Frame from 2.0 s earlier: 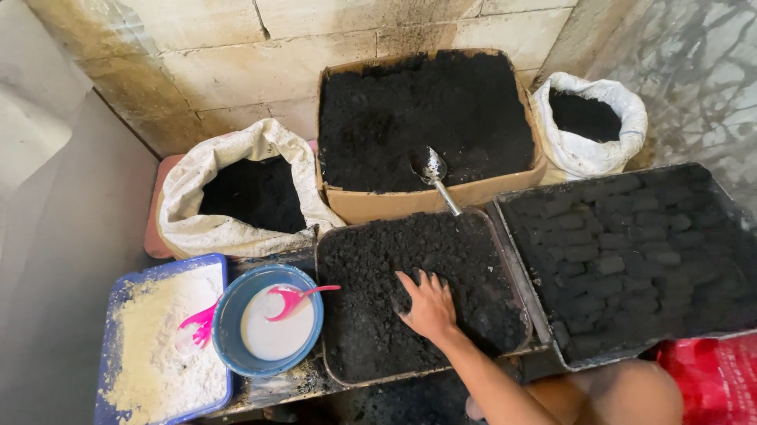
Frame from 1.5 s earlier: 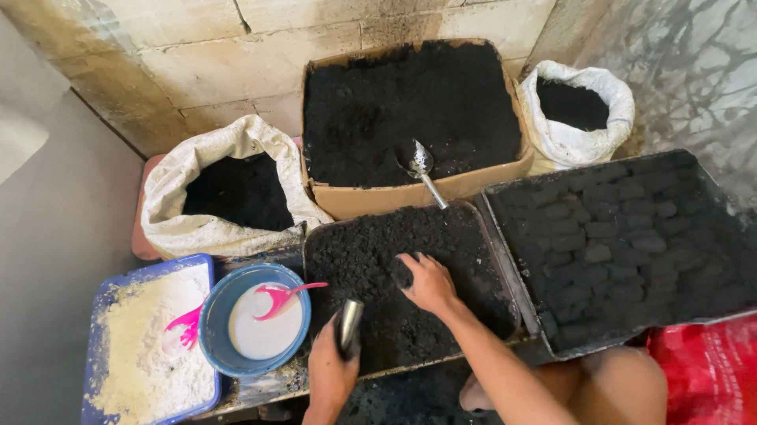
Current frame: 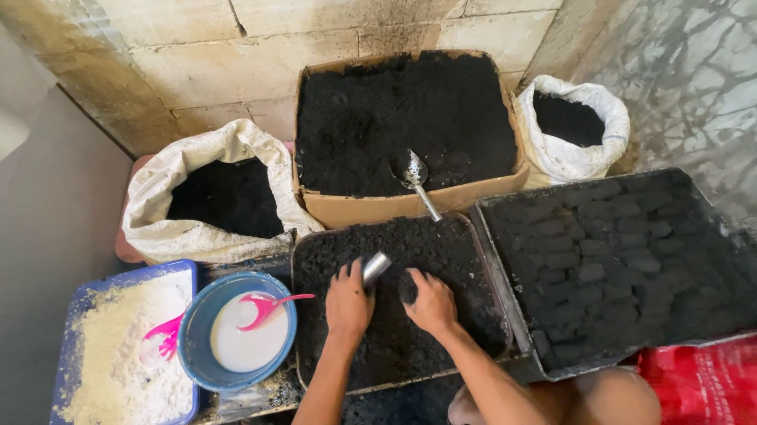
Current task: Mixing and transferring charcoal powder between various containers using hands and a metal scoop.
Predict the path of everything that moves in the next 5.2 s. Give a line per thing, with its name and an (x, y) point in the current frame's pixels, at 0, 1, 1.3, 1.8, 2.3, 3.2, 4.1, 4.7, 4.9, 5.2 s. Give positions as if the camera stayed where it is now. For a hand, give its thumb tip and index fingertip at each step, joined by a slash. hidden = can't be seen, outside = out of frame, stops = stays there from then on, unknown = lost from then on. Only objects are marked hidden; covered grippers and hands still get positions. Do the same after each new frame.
metal scoop: (415, 181) (415, 181) (415, 181) (415, 181) (415, 181) (415, 181) (415, 181) (415, 181) (403, 171) (403, 168)
short shiny metal tube: (373, 270) (381, 271) (433, 245) (455, 235) (461, 238) stops
left hand: (372, 291)/(360, 261) (355, 302)/(350, 269) (362, 301)/(348, 273) (363, 301)/(343, 274) (363, 295)/(342, 276) (365, 295)/(341, 279) (365, 297)/(342, 278) stops
right hand: (408, 302)/(409, 272) (404, 273)/(389, 256) (439, 256)/(434, 235) (445, 246)/(453, 218) (405, 306)/(399, 270) (403, 247)/(403, 244) (416, 245)/(411, 223) (428, 194)/(431, 190) (398, 185)/(419, 203) (396, 188)/(395, 193)

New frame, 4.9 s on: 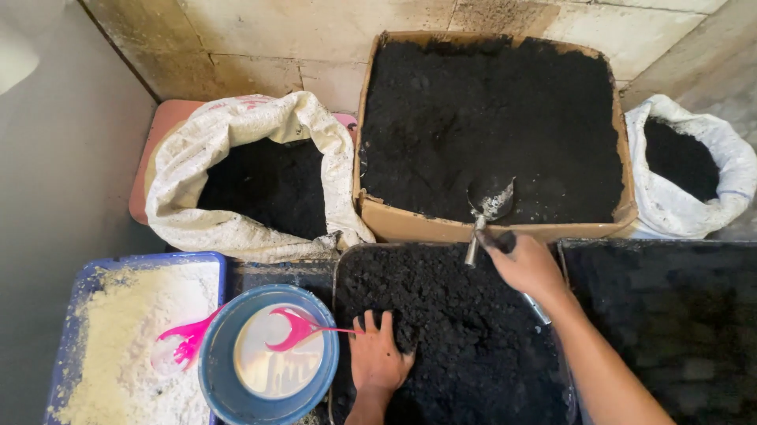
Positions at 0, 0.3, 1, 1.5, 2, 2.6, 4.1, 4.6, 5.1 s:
metal scoop: (486, 216) (486, 211) (353, 218) (491, 214) (516, 220) (564, 209) (515, 324) (517, 373) (571, 239)
left hand: (410, 349)/(385, 318) (409, 348)/(385, 318) (406, 350)/(384, 316) (406, 351)/(386, 317) (410, 349)/(385, 317) (408, 351)/(384, 321) (409, 344)/(382, 319) (410, 343)/(387, 301) (412, 344)/(391, 304)
right hand: (485, 241)/(505, 266) (480, 242)/(473, 243) (378, 256)/(376, 255) (503, 269)/(509, 230) (529, 273)/(536, 244) (579, 251)/(580, 224) (536, 371)/(538, 343) outside/(543, 391) (587, 288)/(592, 260)

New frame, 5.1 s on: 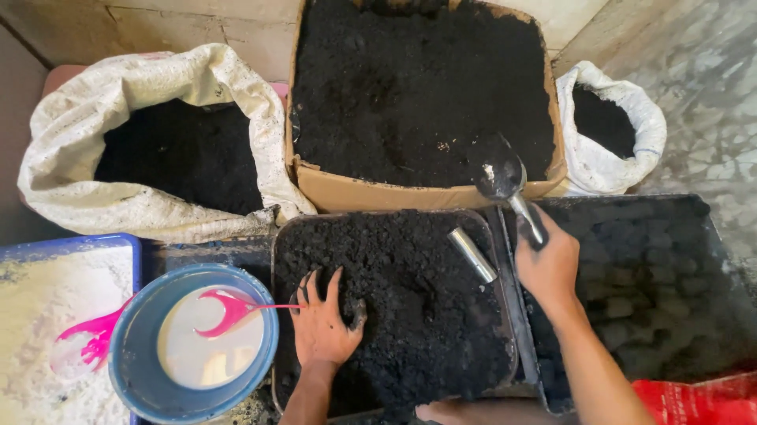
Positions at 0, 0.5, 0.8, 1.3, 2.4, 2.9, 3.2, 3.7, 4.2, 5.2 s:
metal scoop: (510, 190) (457, 165) (455, 151) (457, 152) (412, 153) (458, 153) (537, 131) (503, 86) (460, 85) (358, 89)
right hand: (524, 236)/(528, 208) (472, 205)/(471, 178) (466, 195)/(464, 163) (464, 191)/(470, 162) (429, 177)/(423, 175) (471, 187)/(471, 173) (543, 160)/(545, 156) (513, 119)/(515, 102) (469, 115)/(470, 105) (378, 119)/(372, 101)

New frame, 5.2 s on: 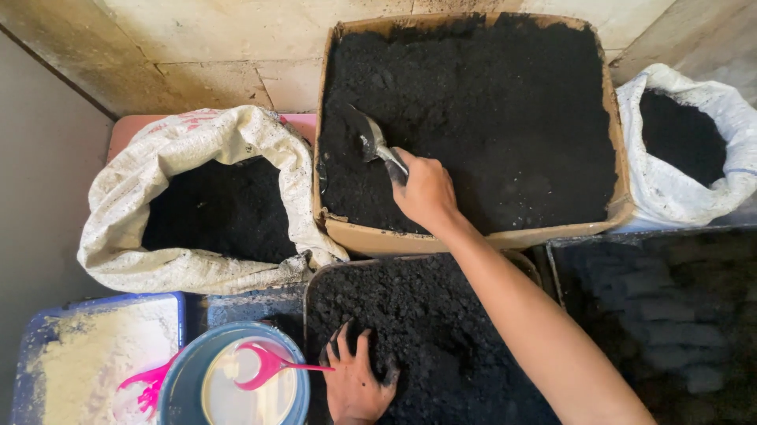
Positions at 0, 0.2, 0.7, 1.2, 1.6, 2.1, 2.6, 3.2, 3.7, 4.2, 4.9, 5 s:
metal scoop: (377, 145) (370, 151) (398, 152) (400, 184) (391, 175) (478, 246) (520, 422) outside outside (507, 324) (397, 236) (428, 237)
left hand: (394, 365)/(368, 331) (394, 364)/(367, 331) (392, 364)/(367, 331) (393, 367)/(367, 330) (393, 365)/(367, 330) (391, 370)/(364, 336) (396, 407)/(364, 364) outside outside/(365, 419) outside/(366, 399) outside/(373, 387) outside/(373, 385)
right hand: (399, 176)/(392, 156) (389, 179)/(387, 165) (415, 179)/(410, 173) (419, 218)/(413, 191) (406, 199)/(405, 193) (502, 298)/(497, 278) outside outside outside (529, 381)/(530, 351) (408, 278)/(415, 251) (437, 275)/(442, 254)

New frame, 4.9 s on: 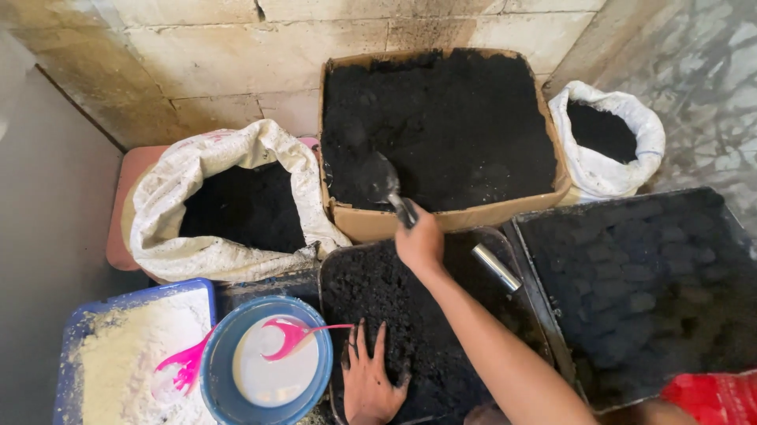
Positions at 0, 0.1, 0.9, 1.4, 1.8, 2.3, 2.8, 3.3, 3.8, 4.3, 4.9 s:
metal scoop: (390, 191) (413, 191) (433, 203) (485, 189) (470, 181) (443, 190) (484, 171) (446, 191) (415, 184) (299, 199) (273, 225)
right hand: (402, 221)/(404, 203) (423, 216)/(424, 204) (447, 236)/(451, 220) (492, 211)/(494, 208) (485, 201)/(478, 210) (460, 223)/(461, 204) (497, 191)/(498, 187) (467, 218)/(466, 202) (435, 220)/(432, 198) (323, 234)/(314, 202) (303, 250)/(293, 225)

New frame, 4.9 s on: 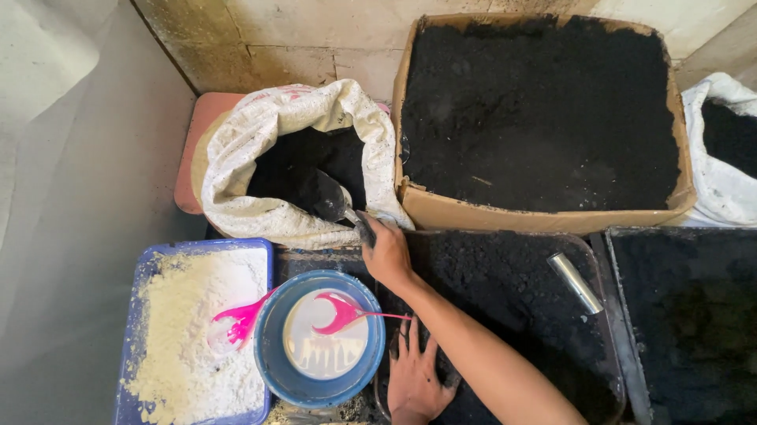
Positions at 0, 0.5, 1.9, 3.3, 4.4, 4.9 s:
metal scoop: (342, 208) (324, 206) (570, 383) (316, 209) (324, 230) (324, 230)
left hand: (456, 371)/(437, 323) (458, 373)/(437, 324) (451, 395)/(432, 343) (451, 372)/(431, 328) (446, 379)/(433, 331) (446, 378)/(432, 328)
right hand: (368, 240)/(362, 211) (354, 230)/(347, 212) outside/(605, 423) (318, 258)/(322, 237) (494, 341)/(501, 316) (507, 347)/(506, 315)

